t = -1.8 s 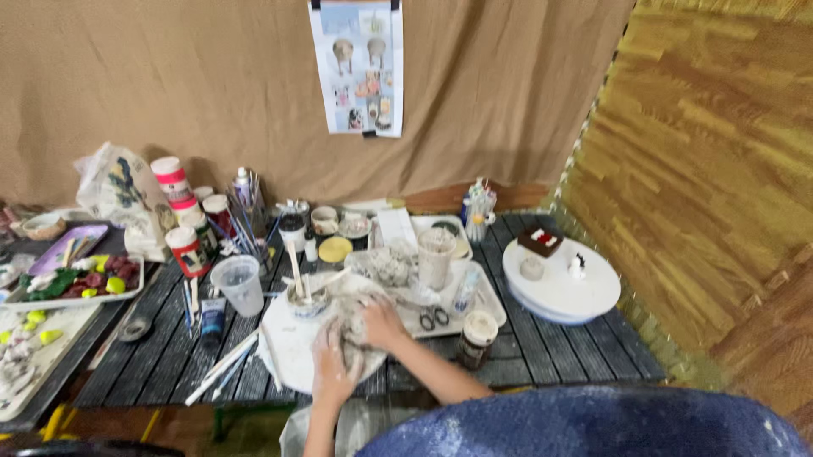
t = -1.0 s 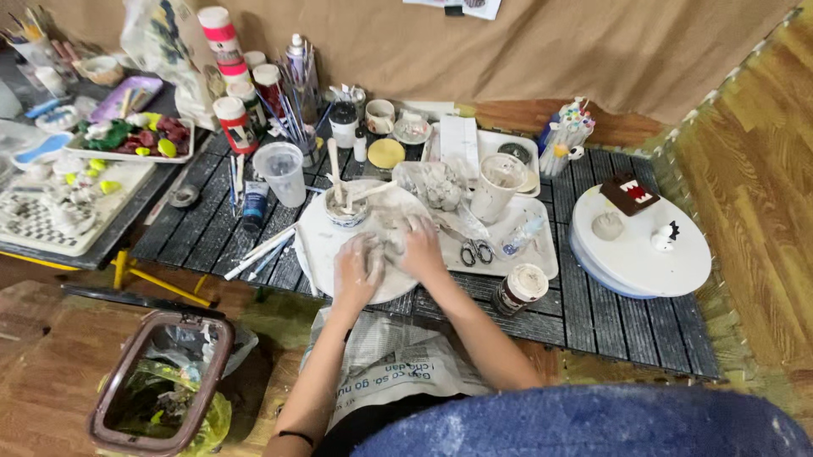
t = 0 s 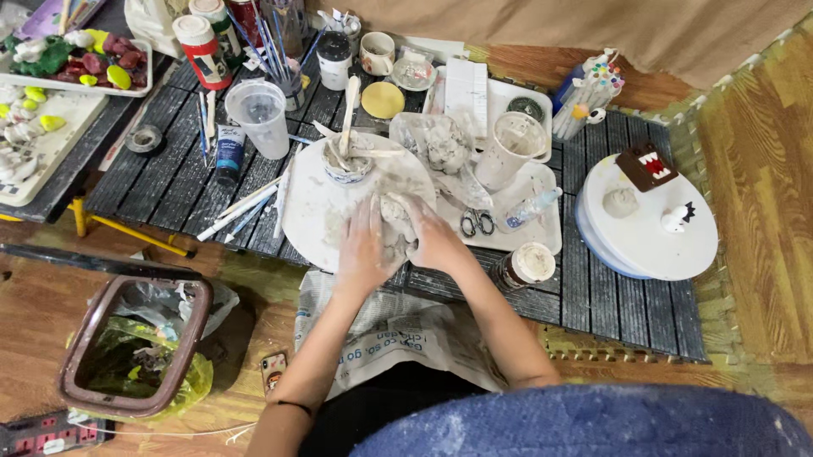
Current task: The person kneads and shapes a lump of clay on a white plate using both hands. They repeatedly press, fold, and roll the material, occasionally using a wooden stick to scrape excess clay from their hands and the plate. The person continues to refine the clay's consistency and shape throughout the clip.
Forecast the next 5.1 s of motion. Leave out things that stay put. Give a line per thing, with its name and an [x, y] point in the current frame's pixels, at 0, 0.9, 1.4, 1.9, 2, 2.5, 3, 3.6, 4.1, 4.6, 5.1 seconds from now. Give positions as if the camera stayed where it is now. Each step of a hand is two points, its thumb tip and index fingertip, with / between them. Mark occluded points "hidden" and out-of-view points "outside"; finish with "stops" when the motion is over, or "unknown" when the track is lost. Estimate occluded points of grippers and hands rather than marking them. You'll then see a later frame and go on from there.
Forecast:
large lump of grey clay: [395, 220] [387, 218] [426, 193] [399, 218] [394, 216] [392, 221] [419, 211] [330, 244] [327, 243] [324, 236] [321, 233]
small rough lump of grey clay: hidden hidden hidden hidden hidden hidden hidden [464, 194] [409, 173] [387, 188] [393, 187]
left hand: [407, 247]/[373, 197] [371, 226]/[364, 186] [335, 227]/[337, 202] [401, 229]/[376, 193] [399, 225]/[373, 191] [383, 214]/[377, 204] [412, 274]/[411, 232] [351, 242]/[352, 231] [347, 245]/[346, 228] [336, 234]/[327, 212] [332, 230]/[317, 211]
right hand: [410, 244]/[398, 193] [388, 225]/[399, 189] [444, 174]/[439, 168] [420, 212]/[403, 190] [416, 201]/[409, 190] [408, 200]/[401, 197] [413, 216]/[434, 187] [465, 183]/[459, 181] [401, 178]/[417, 166] [376, 192]/[400, 162] [380, 186]/[405, 149]

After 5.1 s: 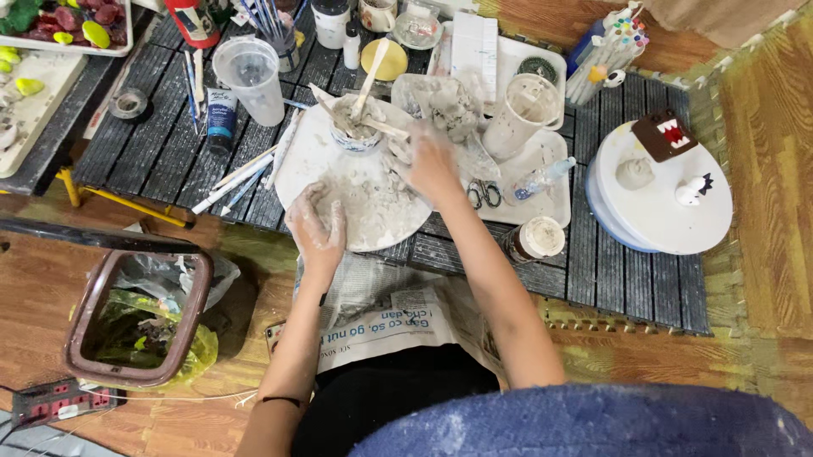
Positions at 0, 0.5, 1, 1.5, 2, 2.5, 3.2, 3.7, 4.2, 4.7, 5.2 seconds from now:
large lump of grey clay: [325, 209] [335, 212] [341, 208] [344, 208] [362, 210] [359, 207] [365, 209] [411, 197] [405, 203] [305, 174] [399, 206]
left hand: [337, 206]/[320, 185] [352, 214]/[334, 189] [356, 213]/[342, 186] [361, 212]/[349, 187] [379, 210]/[372, 187] [374, 211]/[364, 181] [381, 211]/[375, 189] [419, 207]/[411, 171] [420, 213]/[406, 177] [324, 177]/[311, 158] [373, 208]/[388, 176]
right hand: [385, 155]/[412, 114] [441, 106]/[462, 80] [438, 105]/[457, 94] [439, 105]/[457, 86] [458, 122]/[458, 90] [463, 118]/[477, 90] [462, 115]/[481, 94] [449, 181]/[460, 169] [405, 196]/[414, 174] [438, 185]/[438, 171] [386, 213]/[398, 163]

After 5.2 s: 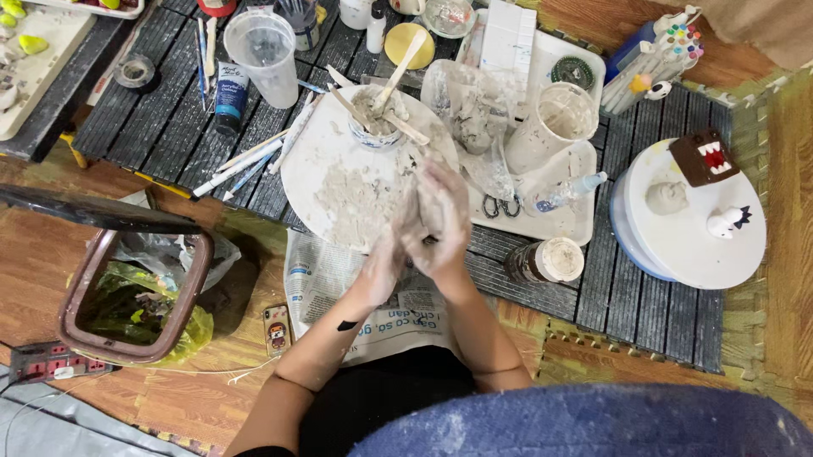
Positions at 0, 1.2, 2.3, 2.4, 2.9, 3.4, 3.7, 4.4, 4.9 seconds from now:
large lump of grey clay: [419, 222] [463, 213] [419, 214] [417, 214] [407, 207] [402, 213] [400, 208] [403, 218] [404, 204]
left hand: [390, 223]/[409, 183] [420, 238]/[414, 215] [420, 234]/[410, 198] [418, 230]/[408, 202] [398, 216]/[394, 194] [393, 218]/[389, 199] [397, 213]/[389, 190] [401, 223]/[395, 200] [391, 205]/[385, 183]
right hand: [404, 233]/[423, 176] [502, 184]/[479, 194] [426, 222]/[424, 201] [426, 218]/[424, 201] [430, 209]/[414, 187] [420, 210]/[419, 192] [422, 204]/[419, 187] [414, 220]/[426, 195] [420, 206]/[425, 188]

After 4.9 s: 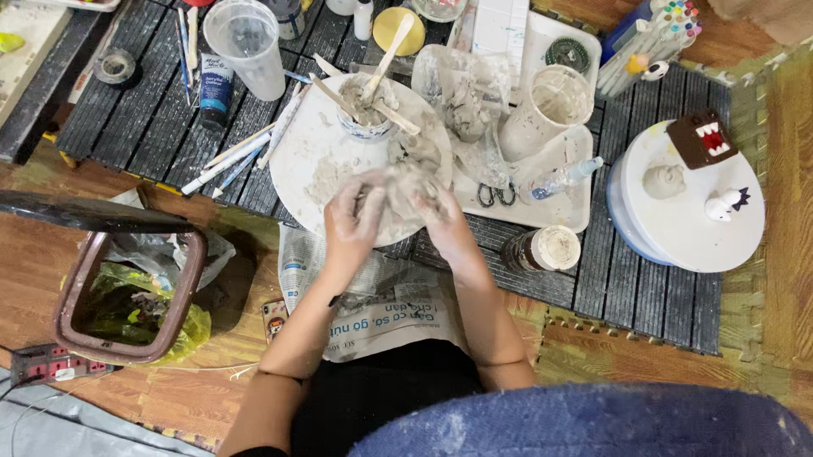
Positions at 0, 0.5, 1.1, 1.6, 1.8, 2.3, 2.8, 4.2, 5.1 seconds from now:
large lump of grey clay: [399, 194] [392, 199] [399, 203] [381, 206] [390, 210] [398, 205] [404, 213] [404, 200] [411, 198]
left hand: [385, 196]/[378, 173] [384, 202]/[375, 192] [394, 214]/[380, 187] [393, 202]/[388, 186] [399, 208]/[397, 191] [391, 206]/[388, 185] [396, 215]/[392, 196] [396, 194]/[392, 175] [395, 198]/[394, 178]
right hand: [416, 195]/[420, 176] [414, 194]/[410, 178] [421, 197]/[419, 183] [409, 223]/[408, 199] [415, 218]/[419, 193] [420, 199]/[420, 187] [421, 203]/[421, 193] [426, 194]/[422, 171] [430, 196]/[431, 181]

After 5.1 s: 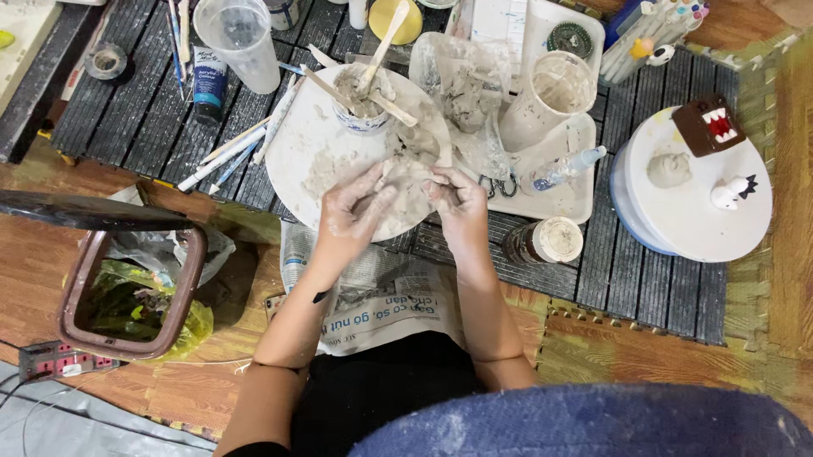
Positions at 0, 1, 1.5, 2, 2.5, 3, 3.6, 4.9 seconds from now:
large lump of grey clay: [405, 188] [382, 201] [392, 202] [382, 206] [370, 208] [353, 208] [364, 213] [370, 198]
left hand: [388, 189]/[385, 168] [387, 202]/[376, 166] [382, 206]/[376, 178] [364, 199]/[361, 185] [351, 191]/[347, 177] [334, 194]/[310, 174] [363, 240]/[348, 199] [393, 255]/[369, 213]
right hand: [426, 185]/[426, 169] [401, 211]/[400, 179] [407, 191]/[418, 168] [399, 200]/[404, 183] [390, 204]/[390, 174] [370, 212]/[379, 192] [393, 223]/[386, 205] [380, 208]/[380, 177]

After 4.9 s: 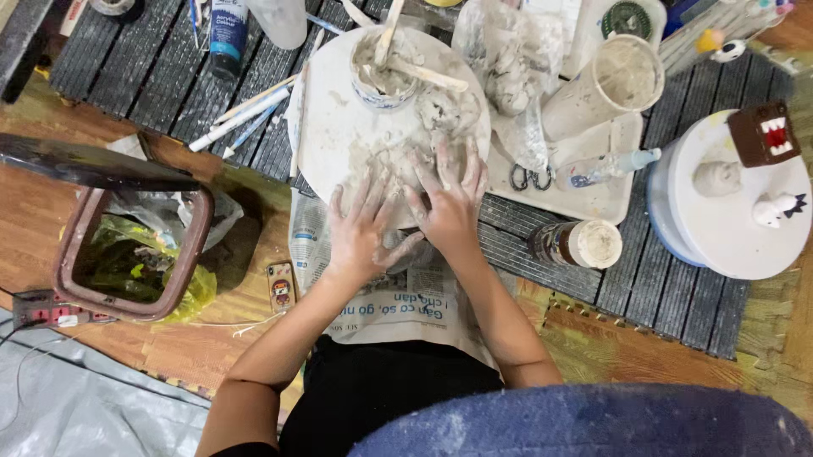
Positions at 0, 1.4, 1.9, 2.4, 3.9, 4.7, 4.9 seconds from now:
thin wooden sculpting stick: [379, 57] [379, 57] [379, 57] [379, 57] [318, 55] [252, 112] [341, 106]
left hand: [417, 240]/[396, 193] [427, 225]/[414, 172] [435, 234]/[414, 167] [433, 237]/[414, 168] [294, 9]/[318, 24] [206, 79]/[267, 85] [343, 57]/[364, 83]
right hand: [408, 189]/[412, 156] [509, 101]/[539, 67] [503, 107]/[531, 80] [504, 103]/[524, 90] [463, 64]/[460, 64] [429, 136]/[445, 99] [395, 169]/[392, 122]

